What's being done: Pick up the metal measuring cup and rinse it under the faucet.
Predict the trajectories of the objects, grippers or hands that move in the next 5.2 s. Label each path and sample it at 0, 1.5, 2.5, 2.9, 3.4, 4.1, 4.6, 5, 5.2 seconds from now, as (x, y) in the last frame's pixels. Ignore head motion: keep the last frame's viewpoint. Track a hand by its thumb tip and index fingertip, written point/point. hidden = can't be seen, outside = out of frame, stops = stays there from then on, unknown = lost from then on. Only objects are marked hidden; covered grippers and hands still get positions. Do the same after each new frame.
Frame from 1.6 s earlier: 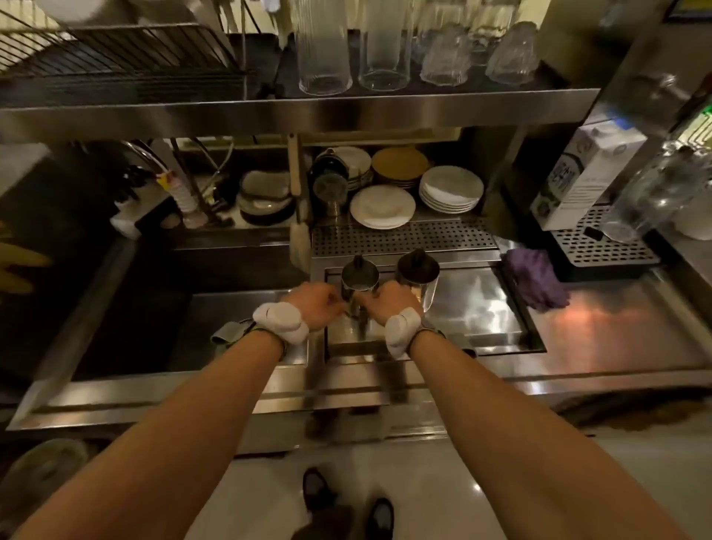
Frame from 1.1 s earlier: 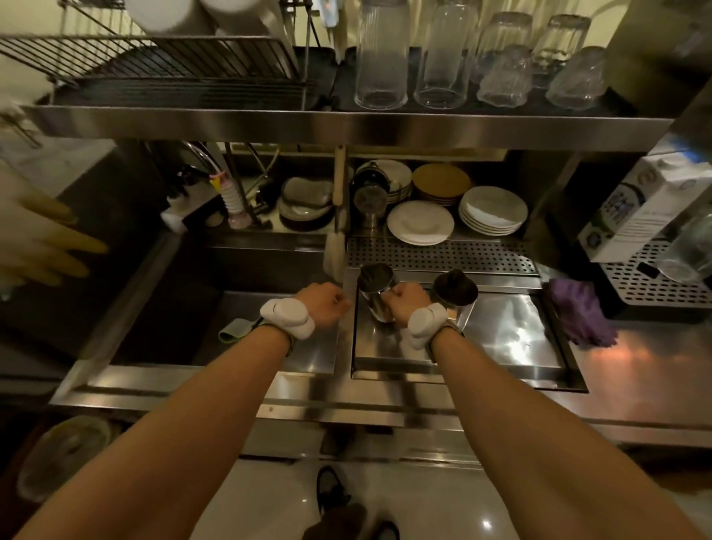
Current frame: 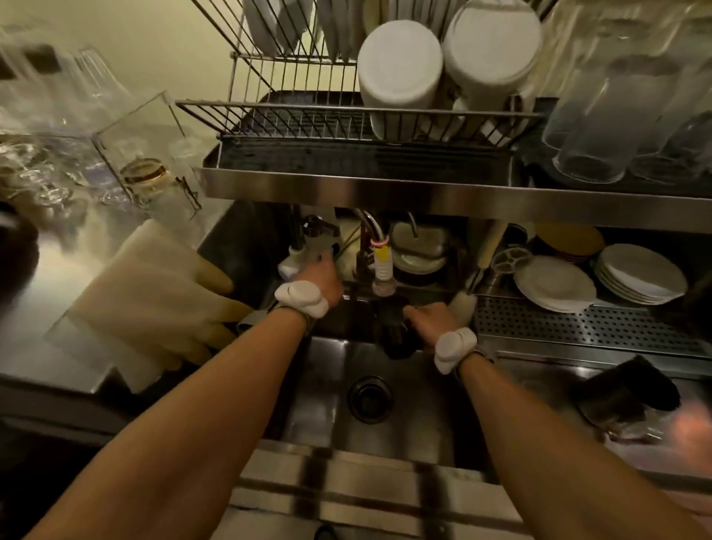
small metal measuring cup: (397, 328) (388, 308) (388, 316) (393, 320) (382, 324) (391, 319) (386, 323) (389, 324) (393, 324)
right hand: (402, 309)/(410, 333) (401, 298)/(405, 311) (400, 305)/(400, 321) (400, 311)/(406, 329) (391, 311)/(397, 328) (398, 309)/(406, 329) stops

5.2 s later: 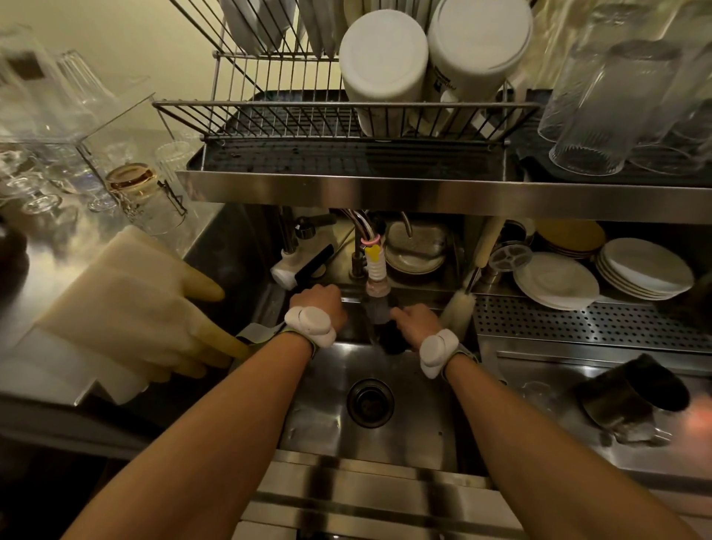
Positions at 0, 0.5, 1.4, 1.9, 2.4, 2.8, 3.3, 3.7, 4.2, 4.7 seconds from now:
small metal measuring cup: (388, 326) (386, 325) (414, 296) (410, 296) (376, 328) (378, 326) (387, 317) (387, 312) (380, 320) (381, 319)
left hand: (337, 302)/(330, 305) (338, 303)/(330, 304) (340, 307)/(331, 306) (341, 308)/(332, 308) (340, 310)/(330, 310) (341, 308)/(329, 307) (343, 309)/(332, 307) (344, 312)/(334, 309) (345, 315)/(338, 316) (341, 319)/(334, 320)
right hand: (392, 309)/(402, 330) (388, 310)/(401, 327) (403, 311)/(412, 309) (399, 303)/(411, 309) (391, 314)/(396, 334) (394, 311)/(400, 331) (393, 309)/(400, 330) (395, 304)/(401, 325) (393, 304)/(399, 324) (393, 301)/(396, 322)

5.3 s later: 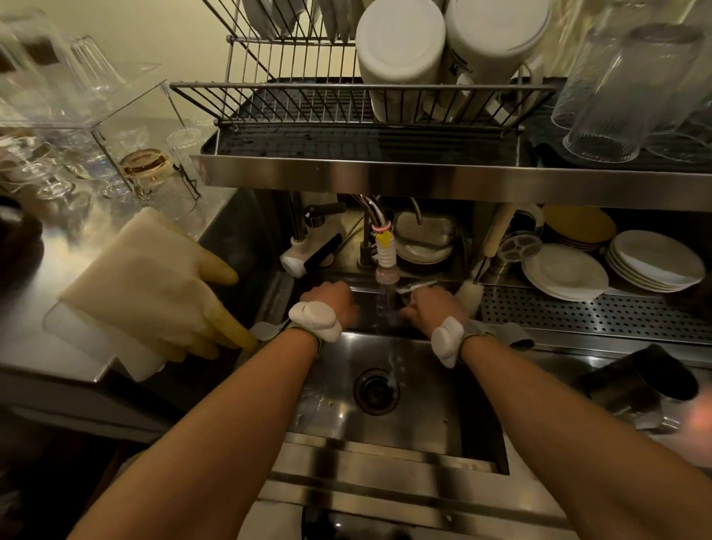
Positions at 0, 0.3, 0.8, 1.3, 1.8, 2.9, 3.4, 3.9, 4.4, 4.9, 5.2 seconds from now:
small metal measuring cup: (409, 303) (420, 279) (425, 262) (382, 331) (378, 326) (382, 320) (379, 324) (390, 313) (394, 310) (421, 297) (429, 275)
left hand: (356, 305)/(346, 305) (360, 305)/(348, 301) (353, 305)/(346, 301) (343, 314)/(336, 313) (342, 317)/(334, 316) (347, 315)/(337, 314) (346, 313)/(336, 312) (347, 316)/(340, 315) (346, 320)/(338, 320) (355, 320)/(346, 317) (353, 317)/(343, 313)
right hand: (399, 310)/(412, 315) (411, 300)/(414, 293) (419, 286)/(418, 283) (392, 306)/(395, 329) (394, 302)/(401, 324) (395, 298)/(405, 318) (392, 304)/(404, 321) (399, 299)/(408, 320) (401, 296)/(407, 318) (420, 293)/(433, 293) (420, 294)/(427, 289)

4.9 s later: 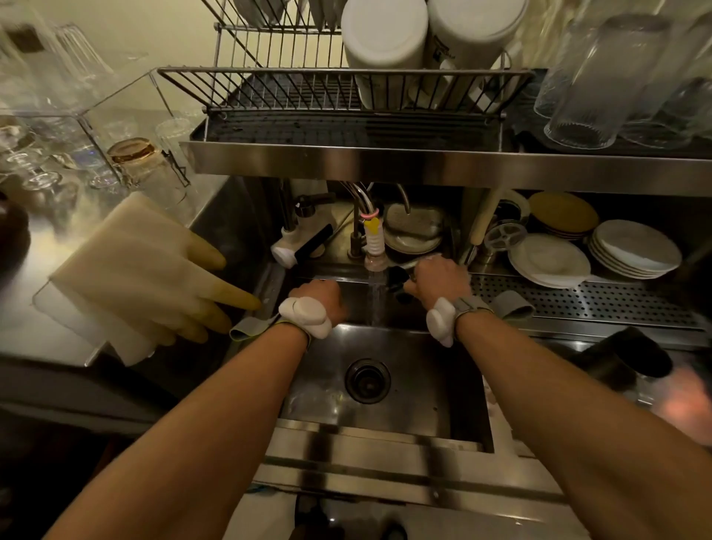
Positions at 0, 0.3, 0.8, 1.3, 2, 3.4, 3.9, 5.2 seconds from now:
small metal measuring cup: (409, 283) (417, 261) (398, 276) (373, 299) (371, 290) (371, 300) stops
left hand: (345, 306)/(336, 303) (344, 302)/(333, 300) (342, 306)/(335, 302) (338, 318)/(331, 296) (354, 323)/(348, 277) (365, 305)/(369, 304) (363, 287)/(373, 290) (357, 271)/(342, 291)
right hand: (408, 279)/(421, 279) (408, 279)/(415, 275) (387, 294)/(399, 286) (367, 316)/(379, 314) (368, 291)/(381, 297) (367, 291)/(364, 290) (377, 291)/(385, 287) (366, 274)/(367, 296)

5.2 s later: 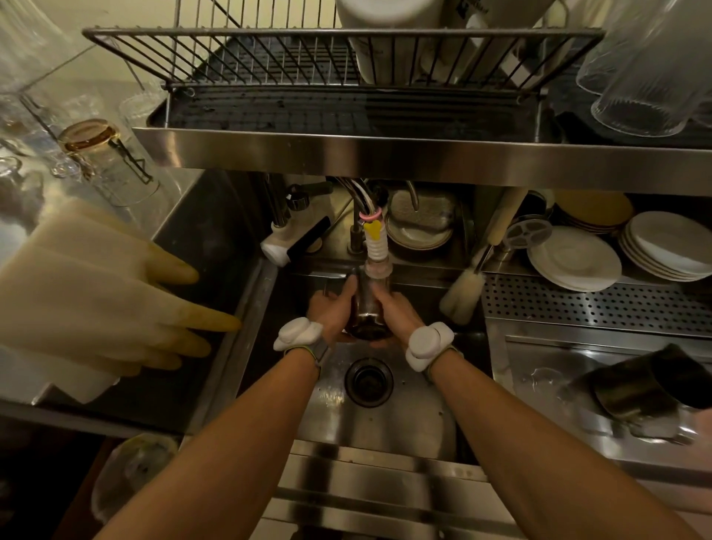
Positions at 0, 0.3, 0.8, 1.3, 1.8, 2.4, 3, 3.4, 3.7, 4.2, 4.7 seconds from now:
small metal measuring cup: (368, 308) (371, 311) (375, 305) (372, 305) (371, 297) (374, 296) (382, 311) (377, 300) (381, 292) (373, 308) (378, 294)
left hand: (357, 275)/(340, 294) (377, 282)/(353, 297) (383, 297)/(369, 283) (369, 286)/(368, 279) (365, 284)/(361, 274) (391, 316)/(374, 277) (375, 332)/(370, 298) (336, 302)/(338, 280) (354, 304)/(344, 272) (364, 338)/(362, 283) (377, 303)/(363, 270)
right hand: (367, 279)/(368, 301) (385, 279)/(379, 305) (380, 266)/(372, 288) (369, 284)/(376, 292) (370, 287)/(375, 285) (388, 273)/(386, 286) (358, 335)/(374, 301) (360, 313)/(387, 278) (364, 302)/(393, 269) (382, 272)/(385, 303) (399, 277)/(378, 297)

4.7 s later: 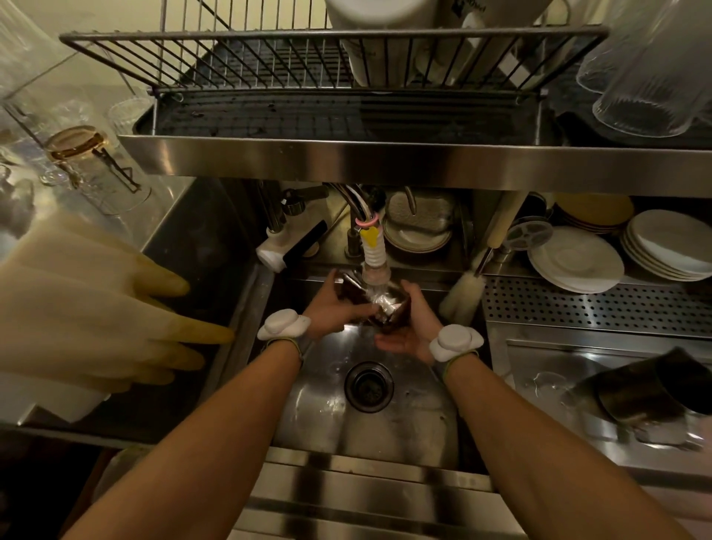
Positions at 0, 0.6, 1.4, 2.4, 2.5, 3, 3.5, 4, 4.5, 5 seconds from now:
small metal measuring cup: (376, 299) (377, 308) (377, 299) (366, 312) (381, 316) (390, 311) (417, 305) (414, 309) (373, 314) (368, 307)
left hand: (375, 309)/(360, 275) (374, 330)/(372, 292) (333, 307)/(336, 302) (325, 307)/(329, 302) (326, 305)/(332, 301) (338, 319)/(340, 316) (345, 313)/(343, 317) (344, 316)/(343, 314) (362, 357)/(362, 291) (368, 341)/(352, 290)
right hand: (397, 282)/(377, 303) (359, 338)/(382, 289) (360, 325)/(385, 281) (356, 340)/(374, 291) (365, 339)/(381, 291) (385, 344)/(395, 286) (433, 323)/(416, 274) (407, 295)/(398, 277) (357, 328)/(368, 316) (359, 335)/(363, 301)

